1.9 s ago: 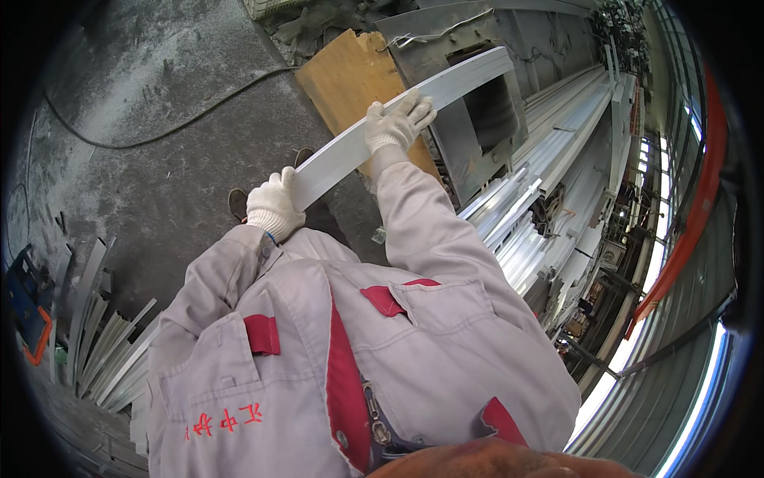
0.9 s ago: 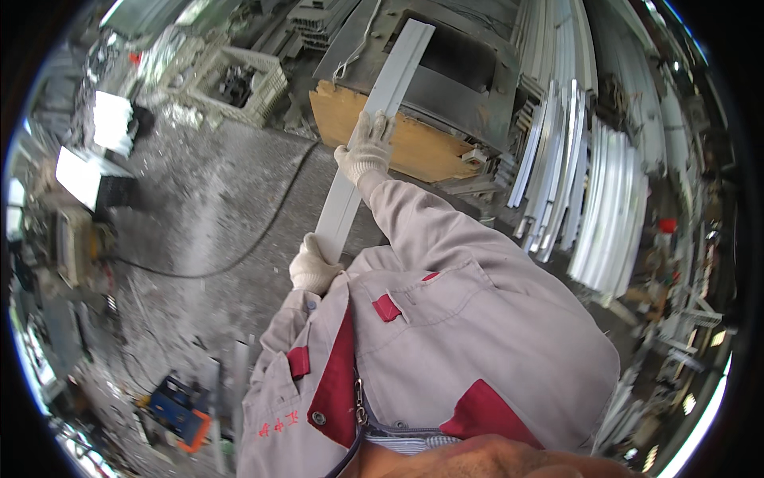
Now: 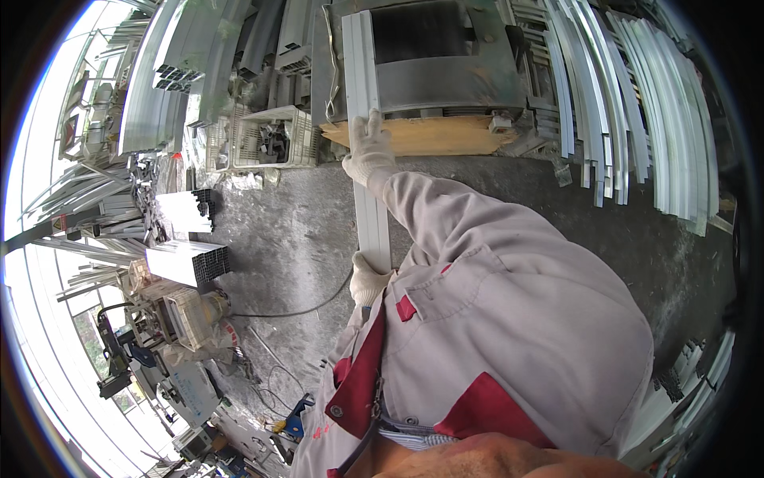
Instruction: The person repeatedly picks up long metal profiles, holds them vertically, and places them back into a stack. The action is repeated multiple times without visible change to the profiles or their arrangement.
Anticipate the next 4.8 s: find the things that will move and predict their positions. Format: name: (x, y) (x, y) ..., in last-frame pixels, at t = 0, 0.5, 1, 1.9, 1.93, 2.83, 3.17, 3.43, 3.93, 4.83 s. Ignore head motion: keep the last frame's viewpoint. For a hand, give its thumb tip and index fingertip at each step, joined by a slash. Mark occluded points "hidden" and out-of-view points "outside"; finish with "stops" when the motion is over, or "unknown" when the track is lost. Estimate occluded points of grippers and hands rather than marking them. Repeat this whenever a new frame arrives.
bundle of long aluminium profiles: (365, 143) (367, 86) (373, 79) (373, 149) (373, 151) (368, 89) (363, 119) (344, 154) (263, 165) (271, 144)
left hand: (394, 269)/(361, 258) (375, 190)/(381, 193) (390, 181)/(388, 183) (381, 268)/(384, 267) (380, 272)/(385, 270) (389, 197)/(351, 193) (384, 256)/(350, 250) (382, 300)/(349, 297) (306, 231)/(281, 235) (284, 160)/(272, 159)
right hand: (349, 158)/(362, 121) (354, 77)/(380, 56) (364, 68)/(374, 67) (370, 148)/(371, 146) (372, 154)/(372, 153) (363, 121)/(360, 123) (364, 155)/(356, 157) (348, 168)/(333, 164) (309, 163)/(296, 139) (346, 122)/(339, 100)

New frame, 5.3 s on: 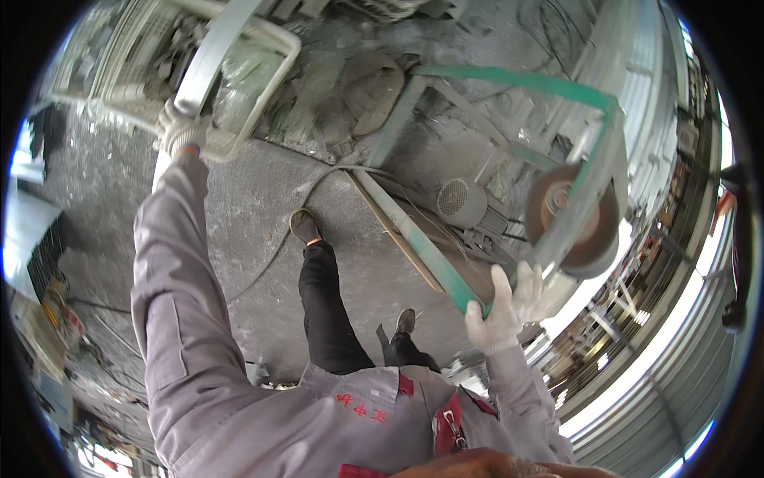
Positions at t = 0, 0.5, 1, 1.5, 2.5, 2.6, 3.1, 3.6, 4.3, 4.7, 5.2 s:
bundle of long aluminium profiles: (201, 74) (197, 99) stops
bundle of long aluminium profiles: hidden hidden hidden (560, 286) (547, 277) (552, 273) (556, 251) (577, 299) (583, 322) (584, 323) (581, 313)
left hand: (201, 116)/(168, 101) (302, 248)/(279, 229) (268, 318)/(254, 308) (499, 353)/(501, 342) (574, 417)/(583, 413) (575, 405)/(588, 398) (555, 390)/(564, 380) (548, 371)/(551, 359) (556, 358)/(550, 349) (553, 359)/(549, 350) (558, 345)/(554, 334)
right hand: (476, 303)/(494, 270) (443, 290)/(467, 246) (498, 364)/(523, 355) (515, 323)/(516, 317) (520, 306)/(522, 304) (524, 304)/(523, 300) (507, 296)/(504, 293) (546, 335)/(545, 327) (518, 305)/(520, 303) (522, 310)/(520, 305) (534, 357)/(536, 348)

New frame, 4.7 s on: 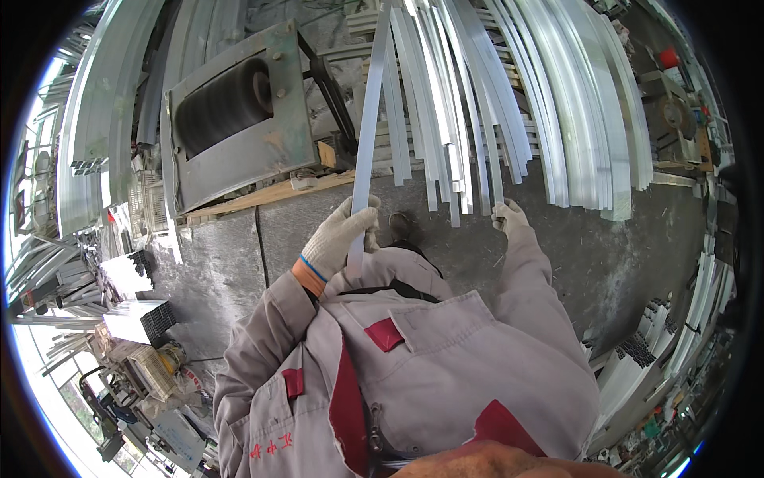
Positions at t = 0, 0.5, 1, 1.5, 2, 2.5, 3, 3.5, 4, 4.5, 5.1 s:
bundle of long aluminium profiles: (370, 114) (389, 111) (355, 121) (351, 118) (371, 115) (371, 112) (312, 115) (238, 157) (221, 225) (215, 246) (236, 236)
left hand: (372, 211)/(377, 204) (392, 185)/(397, 179) (370, 211)/(366, 190) (368, 214)/(365, 190) (383, 209)/(382, 185) (383, 211)/(381, 185) (343, 226)/(336, 198) (275, 272)/(270, 239) (251, 320)/(248, 282) (260, 346)/(251, 308) (271, 338)/(273, 322)
right hand: (496, 204)/(495, 201) (396, 237)/(394, 222) (483, 191)/(498, 175) (482, 192)/(481, 179) (475, 201)/(475, 192) (462, 191)/(471, 164) (354, 196)/(364, 155) (284, 240)/(282, 202) (256, 299)/(250, 266) (221, 276)/(219, 262) (239, 273)/(243, 263)

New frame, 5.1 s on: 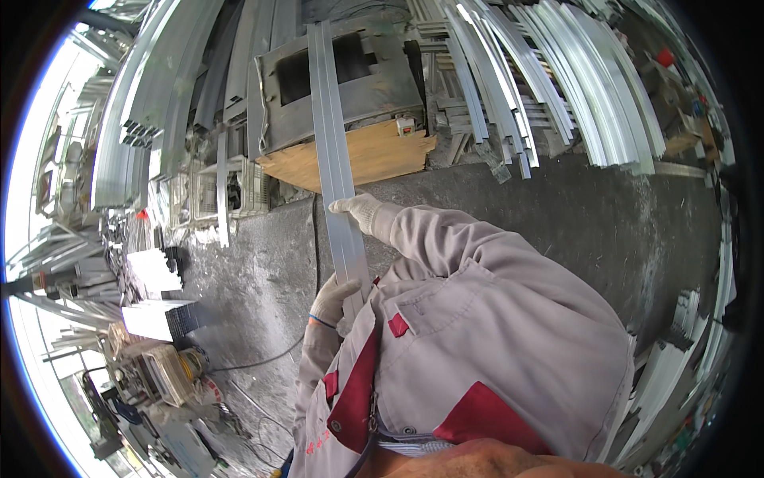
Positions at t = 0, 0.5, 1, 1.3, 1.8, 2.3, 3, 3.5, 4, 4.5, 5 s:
bundle of long aluminium profiles: (334, 167) (330, 165) (329, 171) (333, 182) (330, 170) (321, 111) (331, 66) (340, 112) (350, 181) (352, 210) (335, 126)
left hand: (357, 281)/(358, 268) (360, 279)/(362, 274) (362, 290)/(365, 284) (366, 292)/(370, 286) (370, 294)/(372, 286) (357, 226)/(358, 225) (357, 141)/(359, 146) (378, 228)/(376, 226) (382, 293)/(380, 284) (390, 325)/(387, 316) (373, 238)/(371, 236)
right hand: (329, 208)/(330, 204) (324, 210)/(333, 199) (322, 211)/(330, 200) (331, 210)/(353, 164) (324, 216)/(327, 177) (316, 153)/(319, 120) (324, 91)/(327, 64) (336, 155)/(338, 122) (340, 224)/(344, 185) (345, 265)/(348, 228) (329, 168)/(329, 135)

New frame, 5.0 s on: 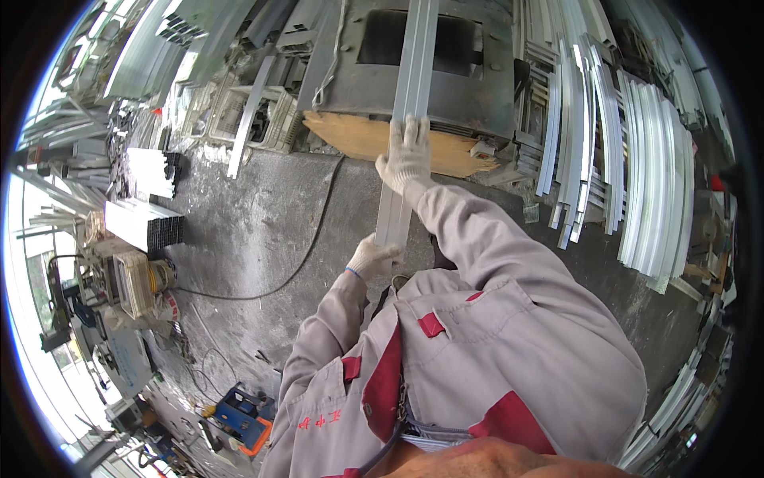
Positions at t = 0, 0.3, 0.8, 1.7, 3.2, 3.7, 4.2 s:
bundle of long aluminium profiles: (409, 114) (425, 60) (439, 53) (392, 180) (401, 109) (418, 53) (404, 127)
left hand: (401, 248)/(397, 242) (419, 167)/(414, 165) (431, 166)/(426, 163) (384, 300)/(382, 287) (397, 227)/(374, 215) (418, 167)/(382, 150) (398, 255)/(368, 237)
right hand: (384, 156)/(399, 120) (404, 78)/(415, 50) (417, 76)/(429, 49) (368, 219)/(381, 181) (403, 116)/(433, 89) (401, 54)/(417, 30) (382, 133)/(398, 97)

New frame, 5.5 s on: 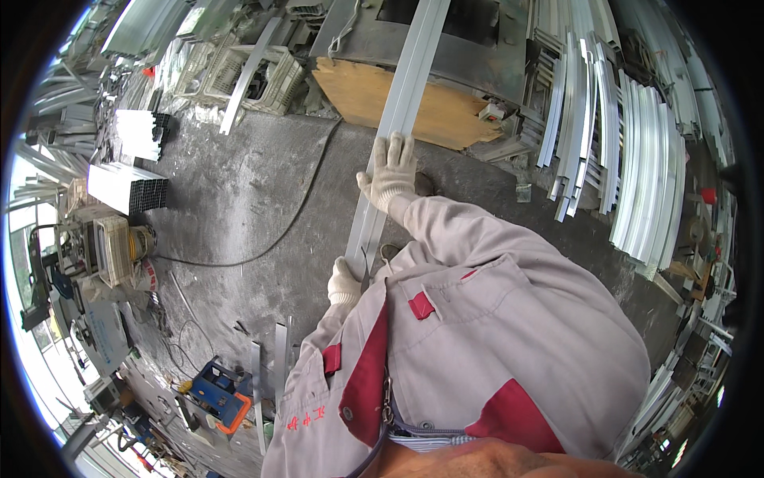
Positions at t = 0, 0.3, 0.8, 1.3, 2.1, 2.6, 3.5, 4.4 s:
bundle of long aluminium profiles: (393, 137) (417, 56) (446, 18) (443, 63) (407, 144) (390, 173) (370, 215) (380, 195)
left hand: (365, 275)/(340, 260) (391, 195)/(362, 176) (435, 118)/(401, 101) (421, 200)/(390, 183) (385, 284)/(359, 268) (366, 302)/(341, 295) (352, 329)/(327, 304) (357, 328)/(331, 312)
right hand: (362, 176)/(383, 137) (389, 74)/(410, 46) (428, 17)/(444, 0) (417, 86)/(437, 57) (378, 179)/(399, 141) (360, 217)/(381, 178) (380, 172)/(366, 147) (371, 208)/(367, 205)

